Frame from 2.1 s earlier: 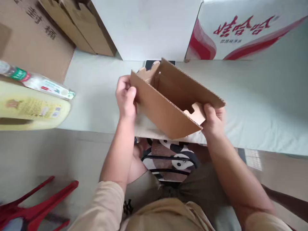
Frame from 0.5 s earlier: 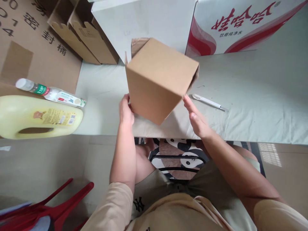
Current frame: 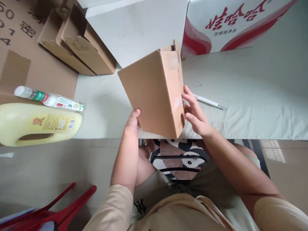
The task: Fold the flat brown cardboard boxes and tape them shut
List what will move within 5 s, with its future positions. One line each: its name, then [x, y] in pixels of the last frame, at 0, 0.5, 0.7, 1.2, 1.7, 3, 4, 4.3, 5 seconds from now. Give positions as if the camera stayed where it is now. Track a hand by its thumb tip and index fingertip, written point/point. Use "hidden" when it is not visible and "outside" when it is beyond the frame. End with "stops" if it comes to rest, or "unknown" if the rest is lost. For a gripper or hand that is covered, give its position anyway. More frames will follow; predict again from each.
small brown cardboard box: [155, 92] [152, 89] [158, 92] [164, 92] [165, 93] [167, 94] [161, 93] [158, 92] [161, 92]
white utility knife: [208, 101] [204, 96] [212, 85] [219, 92] [220, 92] [240, 79] [212, 105] stops
left hand: [136, 107]/[145, 104] [142, 106]/[138, 90] [147, 106]/[141, 92] [150, 105]/[144, 89] [151, 106]/[145, 89] [150, 106]/[146, 90] [144, 108]/[147, 101] [139, 100]/[145, 99] [135, 99]/[143, 99]
right hand: [185, 115]/[176, 96] [204, 99]/[204, 94] [205, 91]/[206, 84] [216, 85]/[212, 93] [213, 86]/[211, 93] [229, 84]/[227, 79] [182, 117]/[185, 91] [179, 115]/[178, 101] [187, 115]/[189, 98]

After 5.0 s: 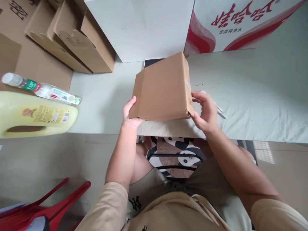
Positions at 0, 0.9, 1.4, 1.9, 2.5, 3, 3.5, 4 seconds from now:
small brown cardboard box: [163, 89] [157, 98] [158, 96] [157, 97] [157, 97] [160, 97] [166, 94] [167, 94]
white utility knife: [219, 110] [211, 99] [220, 97] [215, 95] [206, 111] [227, 98] [212, 99] [212, 99]
left hand: [135, 95]/[143, 95] [136, 101]/[139, 101] [179, 121]/[180, 105] [181, 124]/[185, 110] [180, 125]/[186, 105] [146, 103]/[140, 91] [151, 124]/[145, 99] [147, 115]/[146, 96]
right hand: [188, 113]/[191, 96] [212, 104]/[214, 104] [206, 96]/[209, 97] [219, 87]/[209, 94] [202, 116]/[195, 109] [215, 106]/[213, 98] [182, 127]/[182, 109] [204, 108]/[196, 109]

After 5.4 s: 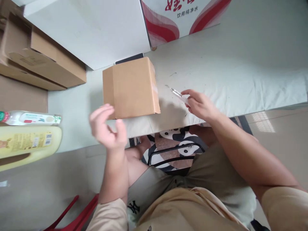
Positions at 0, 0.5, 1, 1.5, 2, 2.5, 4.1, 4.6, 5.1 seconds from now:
small brown cardboard box: [131, 88] [132, 87] [133, 87] [133, 89] [126, 86] [132, 86] [145, 113] [138, 99] [132, 86]
white utility knife: [180, 96] [175, 107] [177, 113] [191, 91] [156, 91] stops
left hand: [122, 118]/[115, 108] [152, 114]/[145, 102] [152, 112]/[145, 101] [125, 114]/[114, 105] [110, 113]/[115, 102] [113, 109]/[117, 99] unknown
right hand: [187, 100]/[181, 97] [178, 112]/[180, 116] [177, 117]/[182, 121] [193, 98]/[190, 92] [160, 116]/[157, 93] [156, 102]/[157, 90] [188, 87]/[183, 88] unknown

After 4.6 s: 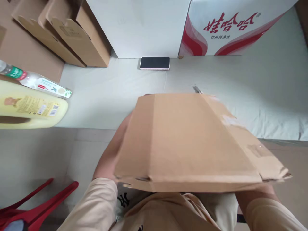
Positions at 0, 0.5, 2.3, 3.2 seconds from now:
small brown cardboard box: [160, 97] [157, 83] hidden hidden

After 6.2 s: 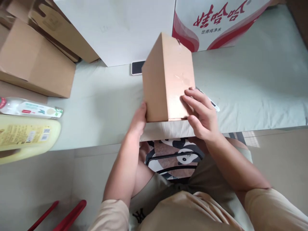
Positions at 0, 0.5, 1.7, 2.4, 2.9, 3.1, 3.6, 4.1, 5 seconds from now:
white utility knife: [211, 102] [211, 102] [235, 90] [188, 121] [188, 123] [205, 132] [254, 114] [197, 97] [202, 86]
small brown cardboard box: [168, 80] [161, 101] [169, 101] [165, 103] [164, 102] [165, 103] [169, 102] [164, 104] [162, 87]
left hand: [144, 101]/[153, 104] [161, 118]/[166, 102] [157, 118]/[164, 108] [160, 118]/[165, 108] [160, 118]/[165, 110] [159, 118]/[163, 110] [157, 118]/[162, 110] [149, 121]/[154, 113] [134, 109]/[128, 97]
right hand: [188, 118]/[182, 97] [178, 126]/[168, 120] [222, 88]/[224, 85] [174, 111]/[167, 105] [174, 111]/[166, 109] [188, 117]/[176, 117] [265, 105]/[228, 94] [196, 102]/[194, 92] [182, 109]/[187, 101]

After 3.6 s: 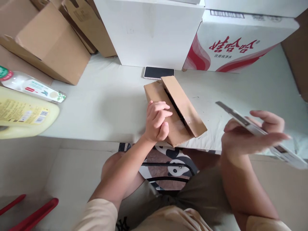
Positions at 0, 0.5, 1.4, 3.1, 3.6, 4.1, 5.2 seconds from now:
white utility knife: [262, 136] [202, 111] [213, 102] [213, 102] [213, 102] [213, 102] hidden
small brown cardboard box: [175, 110] [171, 110] [171, 94] [167, 118] [184, 144] [162, 101] [179, 94]
left hand: [166, 123]/[171, 116] [157, 124]/[163, 117] [143, 110]/[138, 97] [141, 107]/[137, 109] [156, 118]/[150, 119] [133, 96]/[134, 98] [143, 103]/[139, 98]
right hand: [271, 130]/[237, 114] [200, 115]/[199, 106] [187, 119]/[193, 112] [216, 108]/[205, 106] [212, 113]/[212, 123] [224, 104]/[213, 100] [206, 111]/[201, 111]

